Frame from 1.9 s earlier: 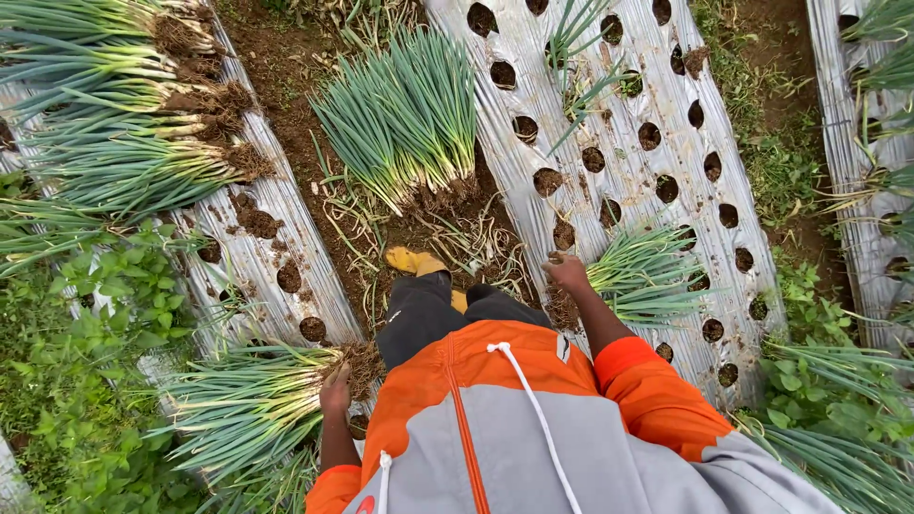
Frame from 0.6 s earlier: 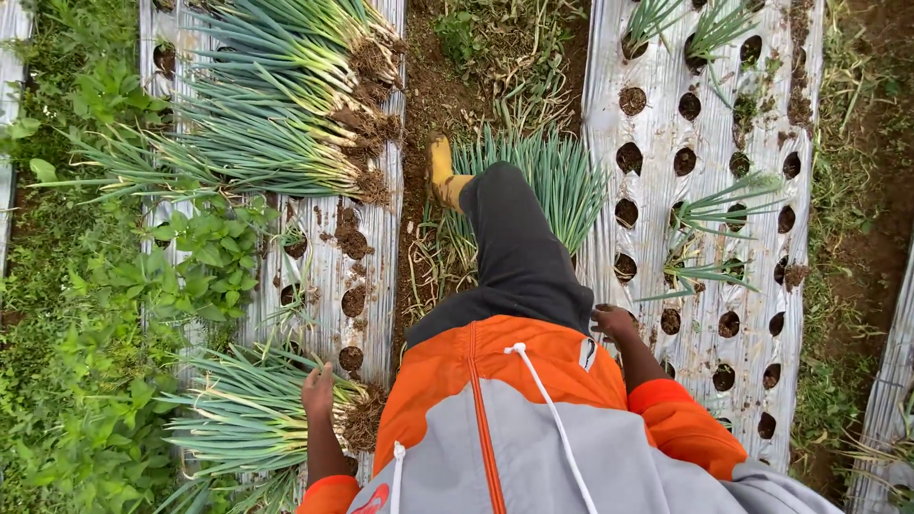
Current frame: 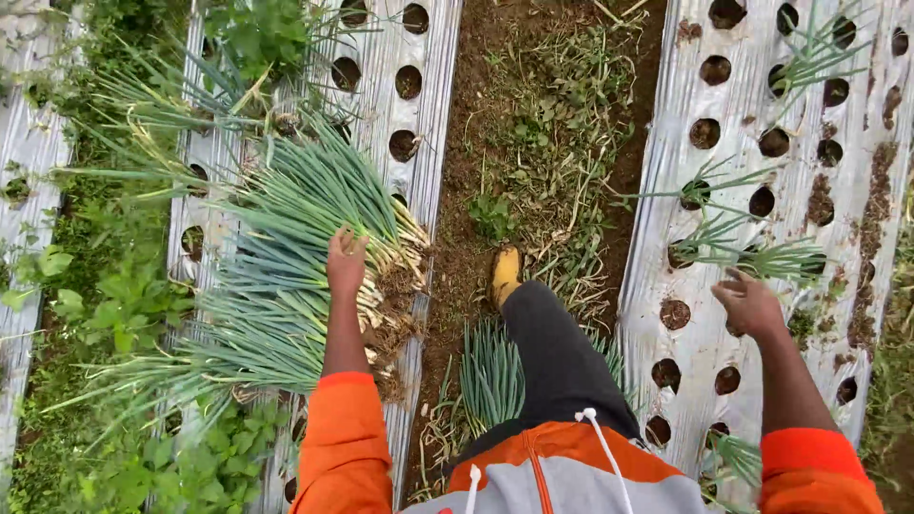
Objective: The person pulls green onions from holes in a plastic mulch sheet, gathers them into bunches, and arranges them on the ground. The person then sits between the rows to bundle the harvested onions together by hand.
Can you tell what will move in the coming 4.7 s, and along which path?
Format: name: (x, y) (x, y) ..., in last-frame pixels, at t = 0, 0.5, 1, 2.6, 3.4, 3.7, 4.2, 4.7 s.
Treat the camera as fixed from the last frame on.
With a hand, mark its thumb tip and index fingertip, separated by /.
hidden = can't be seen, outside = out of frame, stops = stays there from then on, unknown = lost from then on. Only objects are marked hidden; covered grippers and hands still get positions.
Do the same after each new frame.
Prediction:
left hand: (365, 236)/(343, 227) (412, 211)/(406, 228) (430, 58)/(416, 75) outside unknown
right hand: (714, 283)/(725, 270) (729, 90)/(734, 77) outside outside (462, 103)/(468, 111) (404, 122)/(410, 135) (364, 192)/(362, 202) (390, 212)/(376, 241)

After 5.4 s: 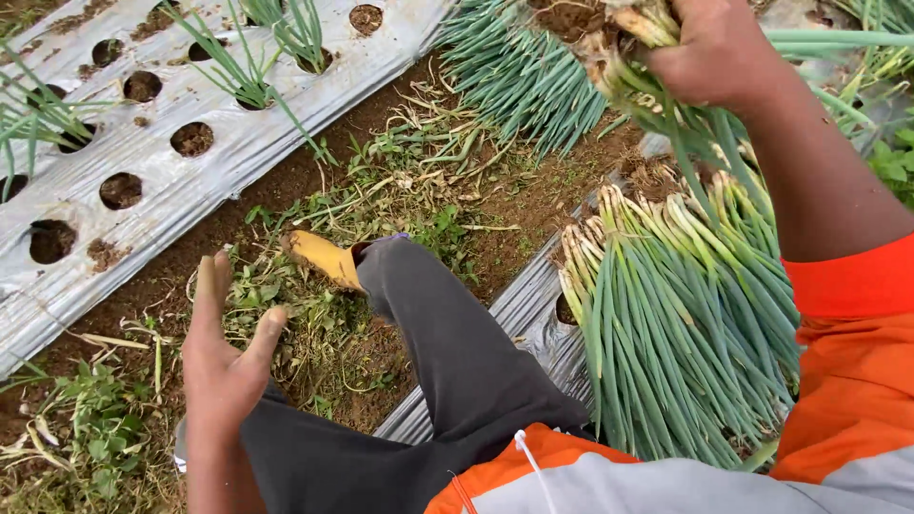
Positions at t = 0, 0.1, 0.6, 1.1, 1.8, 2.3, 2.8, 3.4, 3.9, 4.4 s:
bunch of green onions: (678, 71) (574, 22) (43, 262) outside (129, 237) (131, 249) (122, 246) (113, 267) (114, 279) (128, 280)
bunch of green onions: (693, 79) (589, 29) (85, 236) (25, 280) (156, 212) (166, 216) (162, 209) (181, 212) (176, 220) (179, 226)
left hand: (278, 313)/(203, 259) (263, 313)/(176, 262) (247, 331)/(221, 273) (201, 300)/(155, 300) (215, 265)/(193, 272) (218, 271)/(202, 270) (230, 268)/(201, 252) (226, 267)/(200, 260) (225, 273)/(208, 270) (211, 283)/(188, 281)
right hand: (656, 53)/(672, 43) (576, 48)/(572, 17) (214, 299)/(182, 307) (217, 256)/(218, 205) (197, 261)/(230, 240) (217, 260)/(226, 240) (193, 259)/(218, 224) (228, 251)/(229, 231) (210, 274)/(204, 252) (201, 293)/(205, 252)

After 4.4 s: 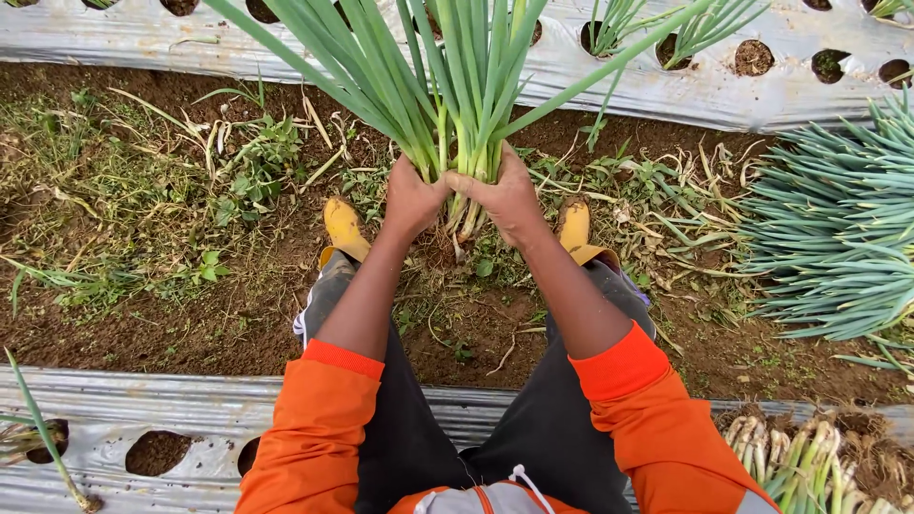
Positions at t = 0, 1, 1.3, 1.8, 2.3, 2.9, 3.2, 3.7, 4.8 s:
bunch of green onions: (400, 114) (415, 121) (385, 129) (376, 128) (390, 126) (362, 127) (326, 137) (294, 148) (293, 150)
bunch of green onions: (481, 114) (492, 123) (515, 125) (508, 126) (522, 125) (499, 141) (498, 148) (512, 159) (526, 158)
left hand: (448, 176)/(429, 153) (453, 188)/(432, 160) (436, 188)/(415, 175) (434, 167)/(405, 171) (458, 163)/(427, 184) (438, 157)/(384, 162) (401, 148)/(378, 160) (363, 141)/(352, 168) (335, 124)/(343, 161)
right hand: (444, 183)/(469, 148) (465, 187)/(476, 163) (484, 170)/(488, 161) (484, 175)/(491, 164) (481, 150)/(515, 175) (450, 199)/(472, 165) (454, 217)/(473, 188) (455, 219)/(464, 187) (459, 214)/(473, 190)

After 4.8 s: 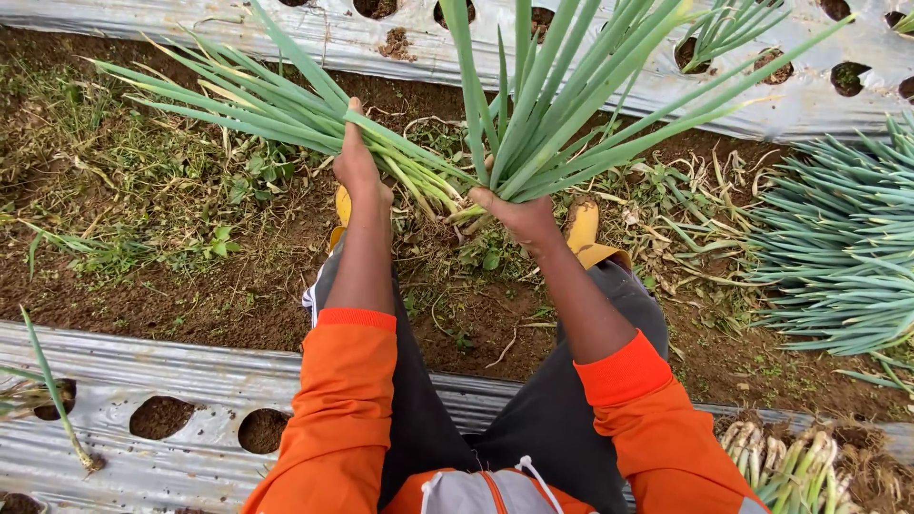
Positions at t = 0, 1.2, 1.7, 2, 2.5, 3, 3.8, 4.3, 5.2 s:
bunch of green onions: (311, 126) (368, 109) (417, 120) (389, 119) (391, 123) (340, 137) (336, 157) (333, 210) (344, 197)
bunch of green onions: (540, 146) (574, 116) (575, 122) (521, 114) (540, 125) (606, 131) (668, 151) (640, 150) (663, 154)
left hand: (354, 102)/(359, 141) (410, 140)/(401, 130) (498, 159)/(480, 165) (459, 144)/(431, 135) (454, 155)/(438, 162) (422, 135)/(424, 149) (419, 140)/(432, 155) (429, 171)/(440, 182) (355, 150)/(369, 178)
right hand: (471, 197)/(485, 174) (509, 172)/(521, 161) (528, 151)/(531, 148) (465, 171)/(491, 165) (493, 154)/(516, 179) (520, 140)/(517, 147) (588, 137)/(570, 168) (566, 146)/(563, 164) (566, 169)/(550, 191)

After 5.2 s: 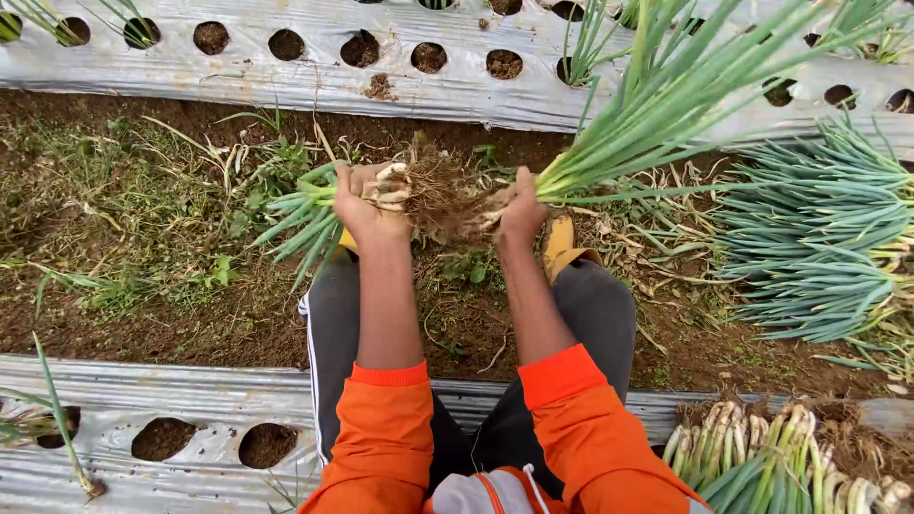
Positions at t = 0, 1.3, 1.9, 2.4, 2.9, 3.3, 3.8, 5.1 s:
bunch of green onions: (336, 203) (313, 194) (347, 206) (347, 167) (339, 160) (344, 166) (323, 191) (261, 193)
bunch of green onions: (607, 150) (603, 158) (610, 152) (582, 142) (560, 149) (603, 151) (599, 169) (549, 186)
left hand: (344, 163)/(357, 184) (370, 171)/(379, 200) (376, 182)/(380, 189) (366, 167)/(371, 168) (356, 168)/(365, 170) (380, 181)/(390, 181) (375, 185)/(384, 194) (348, 164)/(354, 188)
right hand: (529, 170)/(517, 190) (540, 144)/(530, 170) (549, 124)/(536, 151) (496, 147)/(488, 175) (474, 169)/(470, 199) (529, 133)/(518, 167) (529, 146)/(516, 173) (480, 209)/(461, 224)

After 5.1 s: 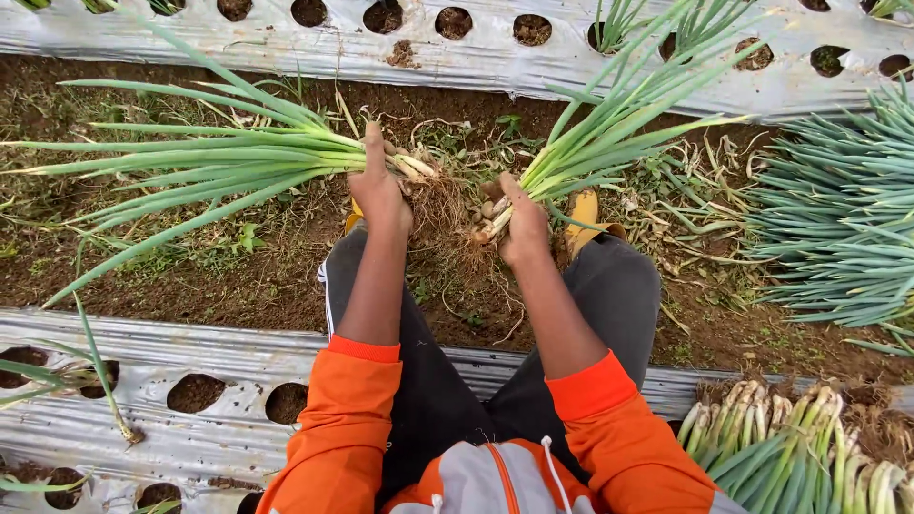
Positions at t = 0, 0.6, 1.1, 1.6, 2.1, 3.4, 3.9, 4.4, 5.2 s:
bunch of green onions: (286, 154) (304, 140) (282, 164) (288, 175) (295, 169) (382, 141) (376, 146) (335, 142) (377, 134)
bunch of green onions: (578, 150) (520, 142) (560, 138) (562, 166) (563, 167) (561, 140) (547, 145) (548, 164) (562, 158)
left hand: (372, 125)/(377, 152) (415, 159)/(404, 161) (357, 149)/(374, 159) (362, 157)/(372, 169) (363, 158)/(374, 168) (416, 153)/(406, 160) (421, 166)/(407, 170) (385, 144)/(378, 151) (413, 146)/(408, 149)
right hand: (505, 174)/(485, 189) (471, 194)/(485, 200) (511, 157)/(499, 165) (496, 186)/(503, 192) (498, 184)/(506, 188) (504, 146)/(543, 148) (489, 171)/(499, 166) (508, 196)/(513, 194) (534, 195)/(550, 188)

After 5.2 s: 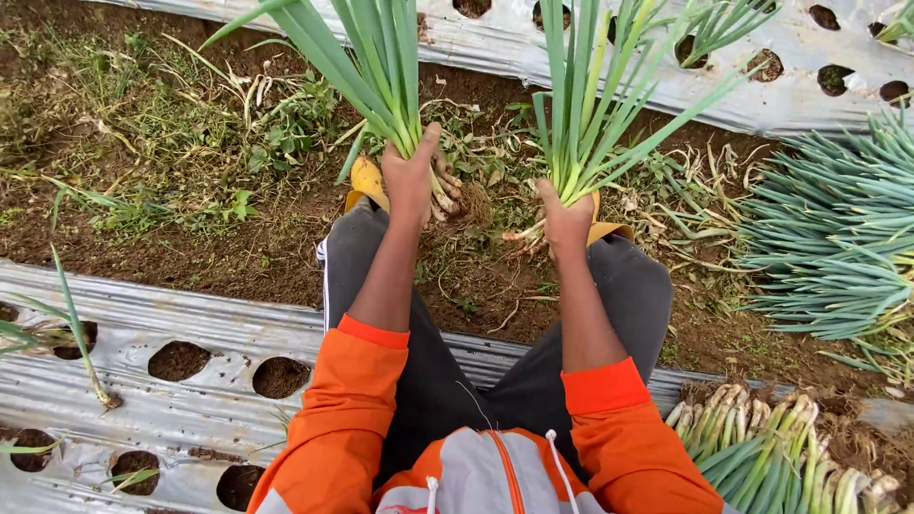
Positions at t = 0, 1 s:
bunch of green onions: (397, 111) (222, 280)
left hand: (435, 127)/(427, 130) (212, 319)/(199, 321)

